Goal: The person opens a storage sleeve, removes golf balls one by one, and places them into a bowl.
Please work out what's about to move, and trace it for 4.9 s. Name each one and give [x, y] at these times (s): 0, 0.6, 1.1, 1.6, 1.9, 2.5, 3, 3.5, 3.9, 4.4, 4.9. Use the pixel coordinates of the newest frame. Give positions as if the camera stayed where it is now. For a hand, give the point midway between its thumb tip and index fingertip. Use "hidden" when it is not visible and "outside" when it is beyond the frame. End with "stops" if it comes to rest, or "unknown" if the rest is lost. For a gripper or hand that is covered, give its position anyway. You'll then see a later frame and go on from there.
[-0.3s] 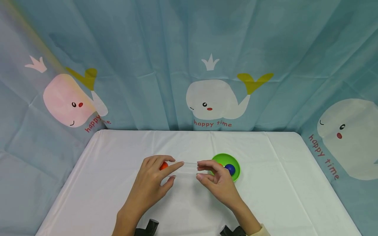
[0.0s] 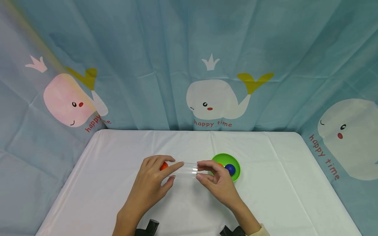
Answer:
orange golf ball: [164, 168] [173, 169] [196, 172] [198, 170] [200, 170] [204, 167] [210, 164] [214, 163] [218, 161] [223, 159] [224, 159]
right hand: [194, 172] [193, 172] [192, 172] [195, 171] [197, 170] [202, 168] [207, 165] [212, 163] [216, 161] [221, 159] [222, 159]

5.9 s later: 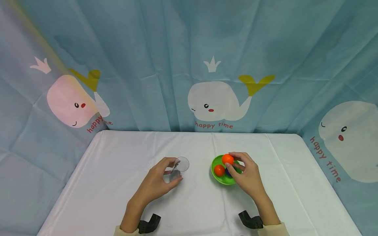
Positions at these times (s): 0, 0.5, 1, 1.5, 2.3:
right hand: [224, 161] [225, 162] [224, 164] [227, 162] [234, 158]

